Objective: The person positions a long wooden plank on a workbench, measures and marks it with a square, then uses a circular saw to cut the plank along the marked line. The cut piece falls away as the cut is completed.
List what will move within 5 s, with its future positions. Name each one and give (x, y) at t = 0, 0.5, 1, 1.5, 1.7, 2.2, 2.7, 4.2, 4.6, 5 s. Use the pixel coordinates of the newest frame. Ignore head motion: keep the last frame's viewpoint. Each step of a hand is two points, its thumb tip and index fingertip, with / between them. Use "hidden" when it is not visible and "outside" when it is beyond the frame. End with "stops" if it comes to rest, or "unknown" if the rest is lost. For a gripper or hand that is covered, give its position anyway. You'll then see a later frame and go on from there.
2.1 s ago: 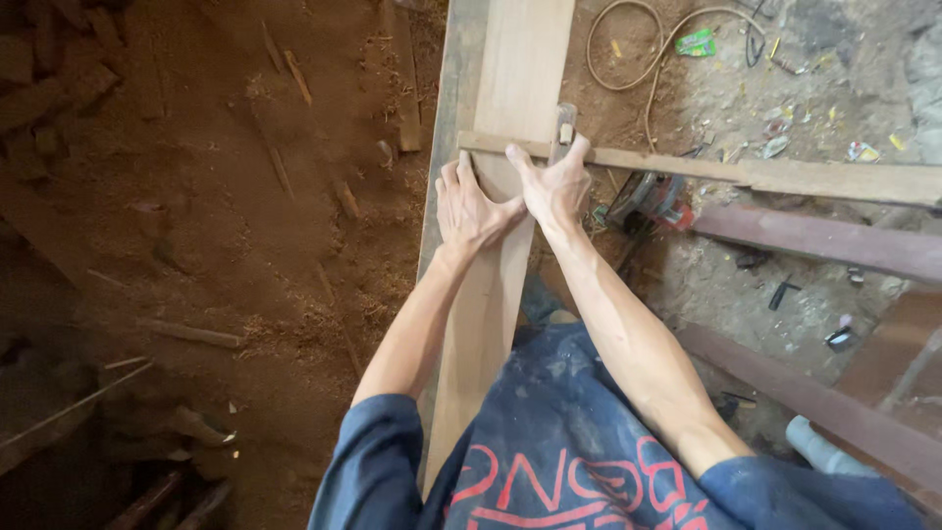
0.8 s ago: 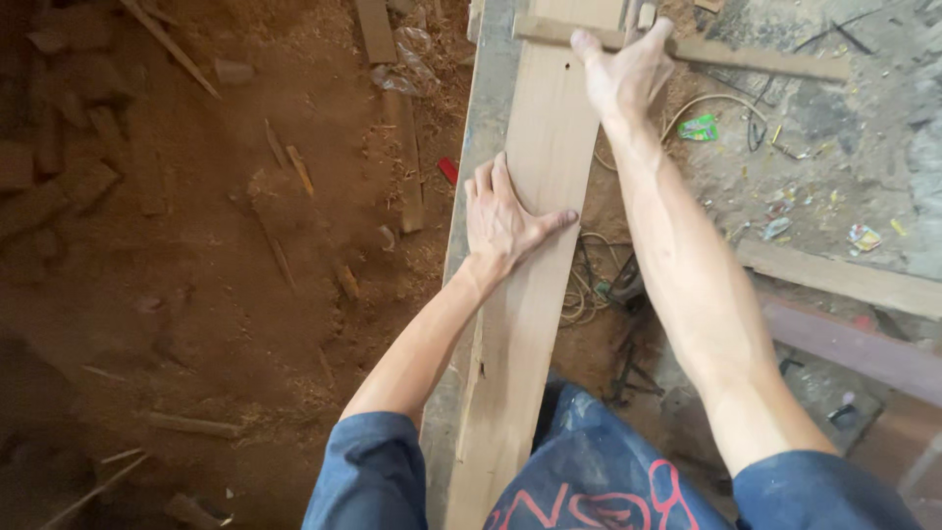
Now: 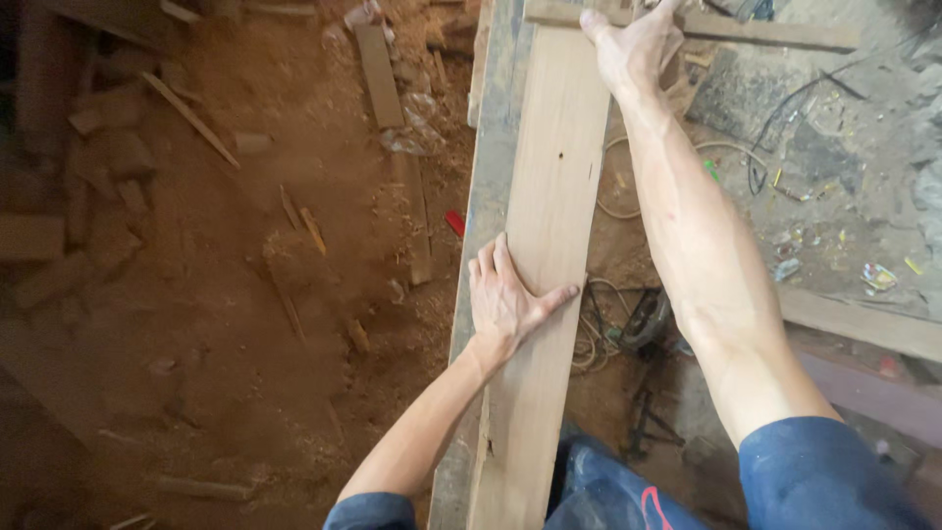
wooden marking gauge: (662, 21) (637, 126) (616, 315) (608, 309) (593, 434) (610, 372) (594, 494) (554, 388) (496, 380) (499, 375)
left hand: (570, 290)/(496, 232) (570, 282)/(495, 231) (543, 345)/(485, 330) (527, 459)/(463, 438) (526, 485)/(467, 462) (526, 485)/(472, 462) (508, 479)/(460, 468) (572, 476)/(565, 470) (538, 478)/(532, 474) (569, 477)/(560, 471)
right hand: (588, 14)/outside (569, 121)/(634, 95) (540, 305)/(604, 283) (537, 307)/(611, 282) (527, 403)/(584, 382) (535, 358)/(597, 339) (508, 462)/(566, 453) (537, 398)/(548, 395) (480, 390)/(484, 389) (577, 435)/(579, 438)

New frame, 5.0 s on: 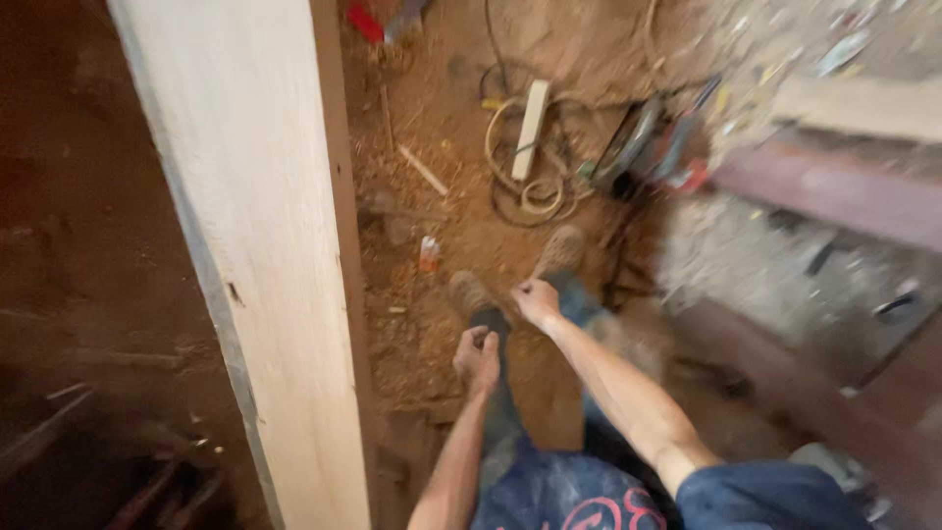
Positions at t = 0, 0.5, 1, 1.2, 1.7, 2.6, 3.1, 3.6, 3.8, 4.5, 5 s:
steel try square with red handle: (400, 21) (400, 21) (400, 21) (400, 21) (400, 21) outside outside outside outside outside outside
left hand: (493, 333)/(485, 327) (557, 244)/(546, 238) (458, 81)/(481, 107) (459, 33)/(467, 61) outside (504, 6)/(521, 19) unknown
right hand: (512, 286)/(516, 290) (631, 191)/(628, 198) (498, 66)/(496, 71) (499, 38)/(498, 44) outside outside unknown

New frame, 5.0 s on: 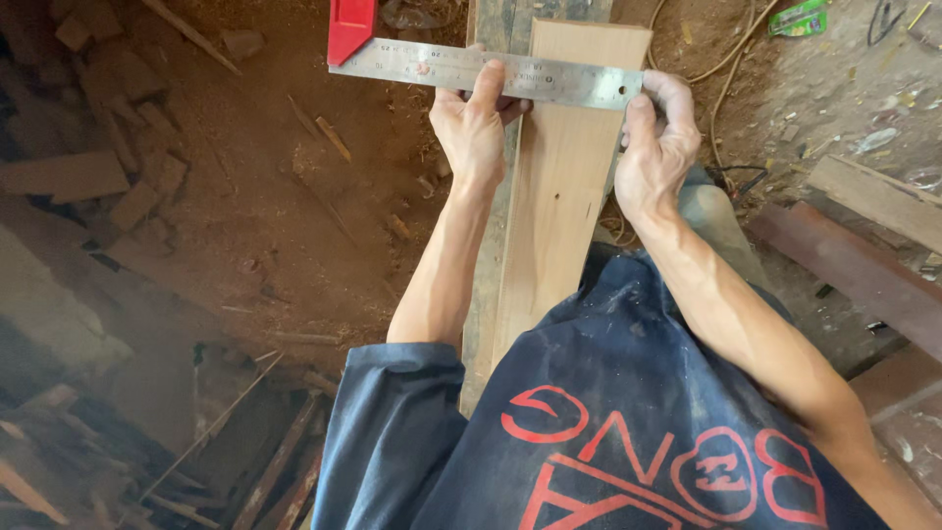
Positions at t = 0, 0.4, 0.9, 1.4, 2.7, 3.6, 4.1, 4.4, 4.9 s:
steel try square with red handle: (453, 69) (453, 71) (458, 87) (450, 92) (456, 90) (458, 82) (456, 66) (449, 55) (453, 51)
right hand: (637, 96)/(640, 79) (638, 95)/(640, 80) (647, 88)/(640, 72) (639, 95)/(654, 70) (641, 87)/(647, 72) (641, 86)/(647, 67) (639, 92)/(647, 69) (634, 88)/(651, 61) (636, 84)/(645, 58)

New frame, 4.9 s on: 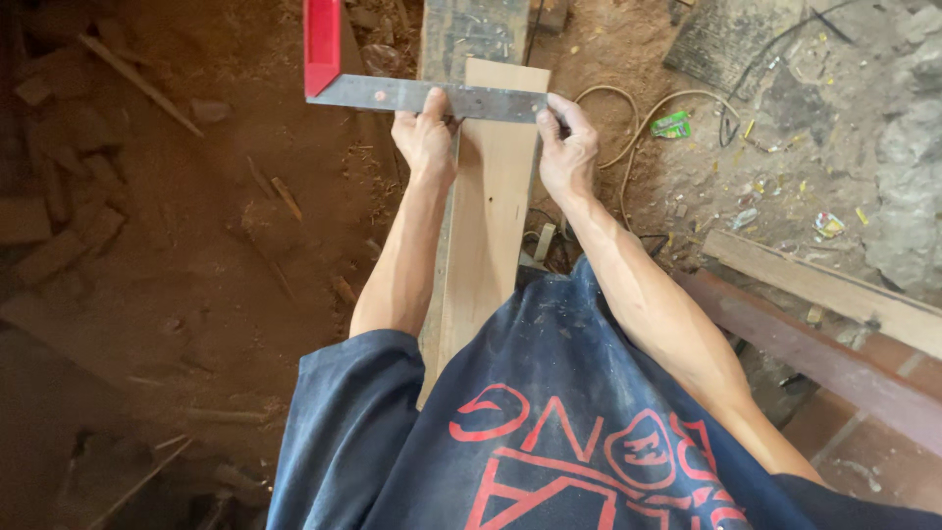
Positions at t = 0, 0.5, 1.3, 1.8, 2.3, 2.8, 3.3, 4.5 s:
steel try square with red handle: (403, 96) (411, 94) (600, 110) (574, 132) (545, 203) (537, 292) (551, 304) (542, 308)
left hand: (439, 90)/(435, 89) (443, 86)/(439, 87) (657, 121)/(643, 115) (628, 94)/(625, 96) (544, 262)/(530, 292) (532, 288)/(525, 303) (521, 302)/(513, 316) (517, 316)/(510, 321)
right hand: (543, 115)/(548, 99) (547, 112)/(557, 92) (709, 130)/(701, 131) (741, 9)/(734, 6) (495, 119)/(492, 123) (452, 277)/(441, 287) (456, 284)/(442, 296) (457, 293)/(442, 297)

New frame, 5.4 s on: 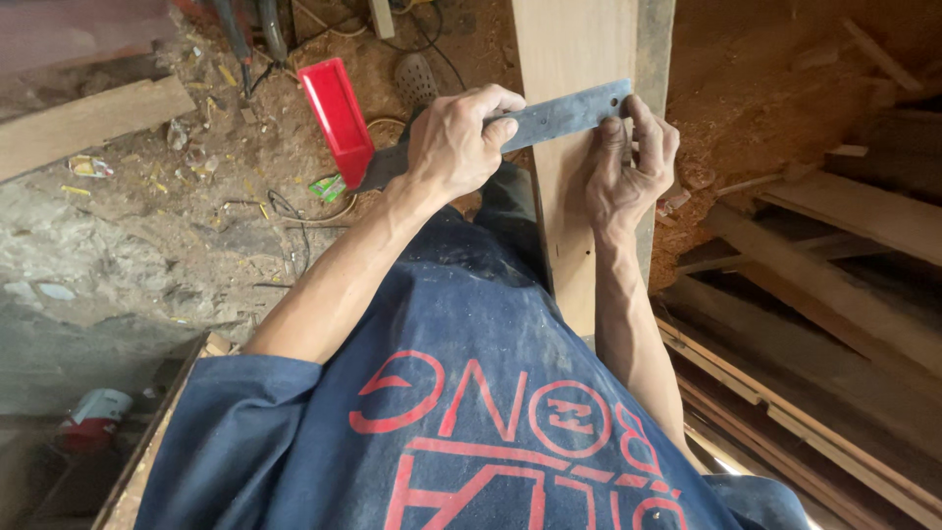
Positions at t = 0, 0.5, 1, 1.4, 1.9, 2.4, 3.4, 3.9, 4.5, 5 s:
steel try square with red handle: (474, 137) (481, 135) (487, 131) (475, 122) (440, 212) (364, 213) (259, 135) (221, 137) stops
red and grey circular saw: (240, 21) (240, 21) (240, 21) (240, 21) (240, 21) (240, 21) (240, 21) outside (229, 34) (256, 258)
left hand: (515, 121)/(519, 103) (516, 120)/(519, 107) (517, 123)/(515, 102) (519, 122)/(525, 109) (481, 248)/(481, 230) (387, 261)/(380, 241) (213, 228)/(204, 218) (234, 168)/(230, 163) (262, 218)/(257, 211) (146, 208)/(131, 190)
right hand: (611, 122)/(633, 100) (613, 120)/(635, 99) (611, 121)/(636, 99) (614, 123)/(638, 101) (542, 223)/(553, 206) (410, 285)/(430, 276) (246, 173)/(261, 154) (238, 60)/(266, 41) (247, 47)/(246, 37) (252, 283)/(266, 242)

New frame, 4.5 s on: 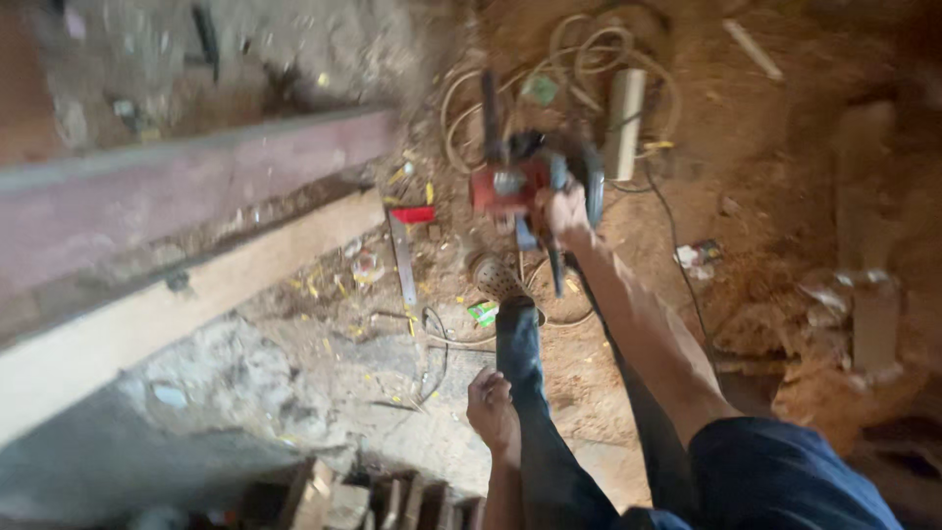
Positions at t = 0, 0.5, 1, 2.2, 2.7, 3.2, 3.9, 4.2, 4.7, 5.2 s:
red and grey circular saw: (536, 184) outside outside outside outside outside outside outside outside outside
left hand: (502, 382)/(492, 370) (458, 403)/(444, 377) outside outside outside outside outside outside outside outside
right hand: (541, 195)/(538, 184) outside outside outside outside outside outside outside outside outside

